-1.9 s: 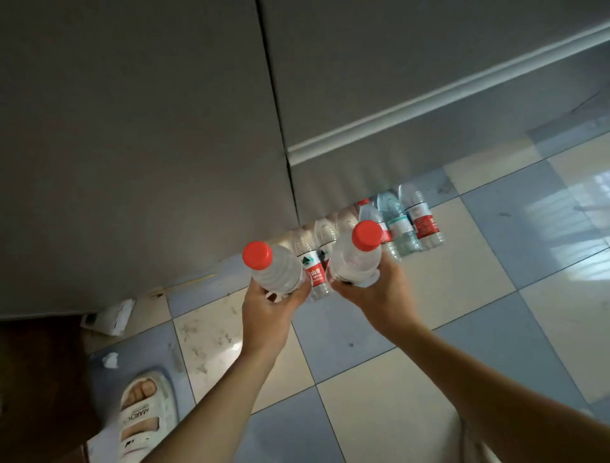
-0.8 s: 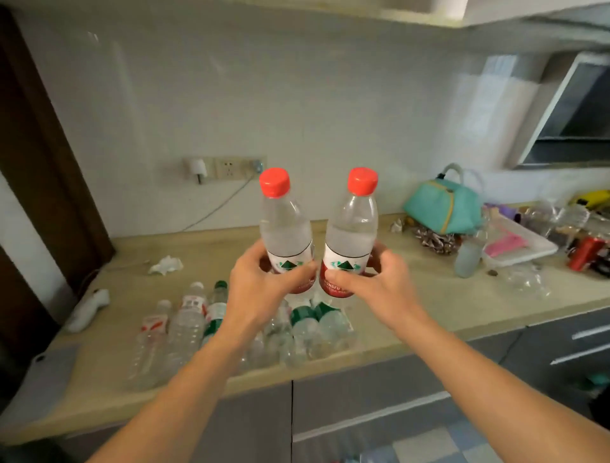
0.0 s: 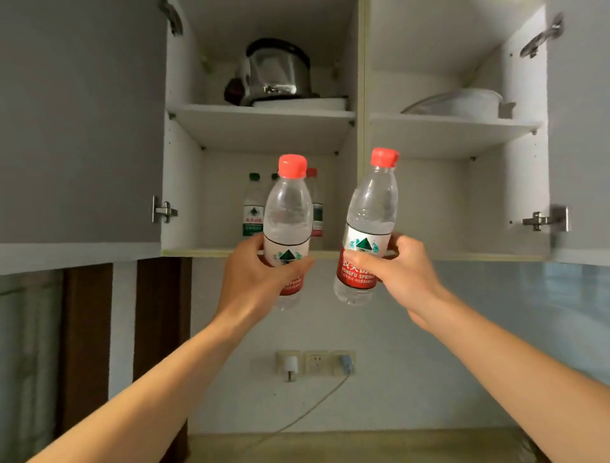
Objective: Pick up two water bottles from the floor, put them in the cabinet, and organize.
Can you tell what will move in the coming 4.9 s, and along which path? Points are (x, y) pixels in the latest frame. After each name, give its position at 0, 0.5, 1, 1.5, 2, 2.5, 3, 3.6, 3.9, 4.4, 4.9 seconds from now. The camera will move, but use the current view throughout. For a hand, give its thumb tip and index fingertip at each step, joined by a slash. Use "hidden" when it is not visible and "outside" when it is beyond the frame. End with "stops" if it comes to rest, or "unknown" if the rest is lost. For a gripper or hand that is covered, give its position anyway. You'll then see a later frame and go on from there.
red-label water bottle with red cap: (288, 232) (266, 195) (279, 205) (293, 206) (289, 208) (289, 208) (284, 208) (240, 207) (239, 210) (232, 211) (230, 214)
red-label water bottle with red cap: (367, 227) (329, 200) (324, 206) stops
green-label water bottle with green cap: (254, 212) (254, 212) (254, 212) (254, 212) (254, 212) (249, 210) (245, 211) (216, 211) (212, 211) stops
left hand: (311, 260)/(292, 245) (285, 212)/(268, 201) (293, 211)/(283, 204) (310, 213)/(286, 203) (268, 196)/(254, 188) (258, 221)/(241, 200) (253, 222)/(246, 203) (232, 222)/(210, 184) (220, 223)/(208, 191) (216, 223)/(207, 192) (208, 223)/(214, 190)
right hand: (345, 255)/(359, 241) (314, 221)/(324, 211) (309, 213)/(325, 211) (313, 218)/(338, 193) (283, 218)/(291, 185) (263, 207)/(263, 174) (277, 220)/(293, 181) (228, 223)/(249, 183) (228, 227)/(246, 206) (230, 225)/(241, 211) (234, 225)/(241, 194)

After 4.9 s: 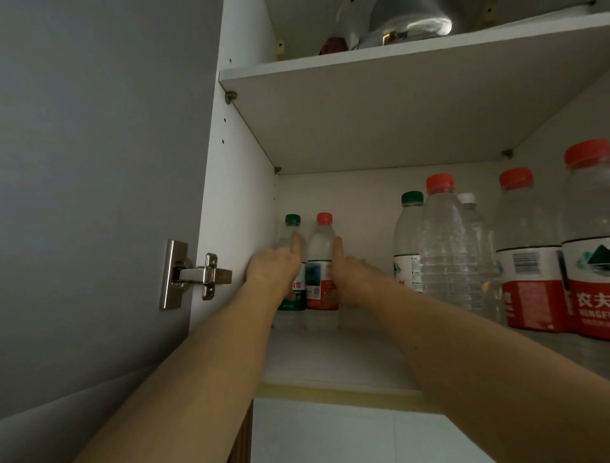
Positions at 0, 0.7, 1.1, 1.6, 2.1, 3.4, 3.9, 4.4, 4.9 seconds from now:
red-label water bottle with red cap: (591, 258) (591, 258) (591, 258) (591, 258) outside outside stops
unlabeled clear bottle with red cap: (448, 256) (448, 256) (448, 256) (461, 258) (423, 260) (396, 259) (393, 260) (391, 259) (372, 263)
green-label water bottle with green cap: (409, 258) (409, 258) (409, 258) (409, 258) (409, 258) (409, 258) (409, 258) (409, 258) (422, 269)
clear bottle with white cap: (481, 258) (481, 258) (481, 258) (481, 258) (481, 258) (480, 262) (489, 262) (511, 263) (511, 259)
left hand: (284, 289)/(295, 232) (278, 282)/(287, 244) (349, 249)/(322, 220) (516, 284)/(424, 208) (449, 295)/(381, 210) (422, 294)/(356, 221) (421, 294)/(355, 222) (420, 294)/(355, 221) (408, 306)/(346, 212)
right hand: (329, 292)/(338, 236) (324, 292)/(320, 231) (407, 222)/(392, 184) (548, 300)/outside (586, 311)/outside (483, 335)/(459, 303) (494, 330)/(473, 313) (521, 326)/(498, 304) (403, 276)/(448, 234)

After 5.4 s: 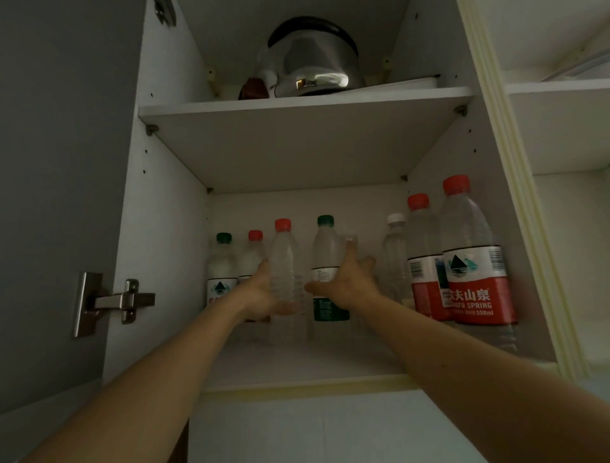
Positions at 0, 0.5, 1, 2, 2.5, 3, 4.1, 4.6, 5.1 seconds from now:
red-label water bottle with red cap: (474, 265) (474, 265) (474, 265) (474, 265) (474, 265) (474, 265) (441, 269) (403, 272) (391, 271)
green-label water bottle with green cap: (329, 280) (328, 279) (318, 282) (307, 284) (312, 275) stops
red-label water bottle with red cap: (427, 269) (427, 269) (427, 269) (427, 269) (427, 269) (427, 269) (341, 274) (239, 284) (237, 282)
left hand: (299, 311)/(283, 270) (307, 306)/(295, 226) (295, 303)/(283, 236) (289, 312)/(282, 238) (294, 306)/(283, 242) (401, 241)/(383, 227) (344, 225)/(340, 220) (258, 244)/(242, 235) (418, 253)/(374, 227)
right hand: (305, 288)/(347, 238) (305, 285)/(336, 251) (309, 309)/(325, 282) (300, 302)/(318, 281) (317, 282)/(317, 265) (443, 307)/(441, 240) (424, 306)/(454, 270) (390, 310)/(408, 278) (385, 309)/(394, 269)

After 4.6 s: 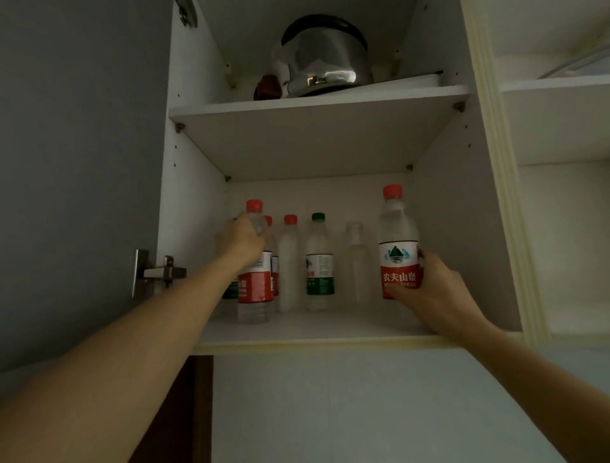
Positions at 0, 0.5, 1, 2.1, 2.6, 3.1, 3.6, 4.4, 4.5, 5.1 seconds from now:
red-label water bottle with red cap: (398, 255) (387, 253) (353, 260) (355, 262) (350, 262) stops
clear bottle with white cap: (398, 250) (398, 250) (402, 259) (411, 255) (410, 257) (408, 258) (408, 258) (401, 260) stops
left hand: (271, 228)/(257, 220) (410, 238)/(375, 215) (372, 253)/(360, 230) (368, 250)/(345, 234) (364, 257)/(357, 214) (356, 275)/(359, 230) (363, 286)/(354, 231) (351, 289)/(353, 233) stops
right hand: (385, 287)/(403, 260) (379, 286)/(390, 252) (398, 279)/(409, 261) (388, 260)/(410, 245) (389, 263)/(417, 244) (391, 265)/(416, 244) (391, 266)/(418, 240) (410, 312)/(385, 237) (408, 308)/(384, 237) (414, 297)/(398, 228)

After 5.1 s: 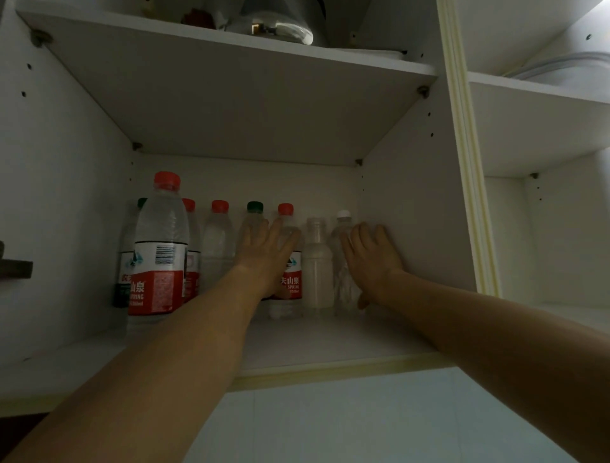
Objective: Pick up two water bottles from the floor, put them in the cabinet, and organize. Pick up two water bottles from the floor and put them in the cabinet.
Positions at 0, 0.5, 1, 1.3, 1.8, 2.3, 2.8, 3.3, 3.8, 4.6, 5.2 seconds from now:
left hand: (288, 292)/(294, 225) (300, 251)/(288, 226) (312, 304)/(302, 367) unknown
right hand: (359, 304)/(346, 226) (346, 268)/(346, 234) (438, 375)/(449, 413) unknown

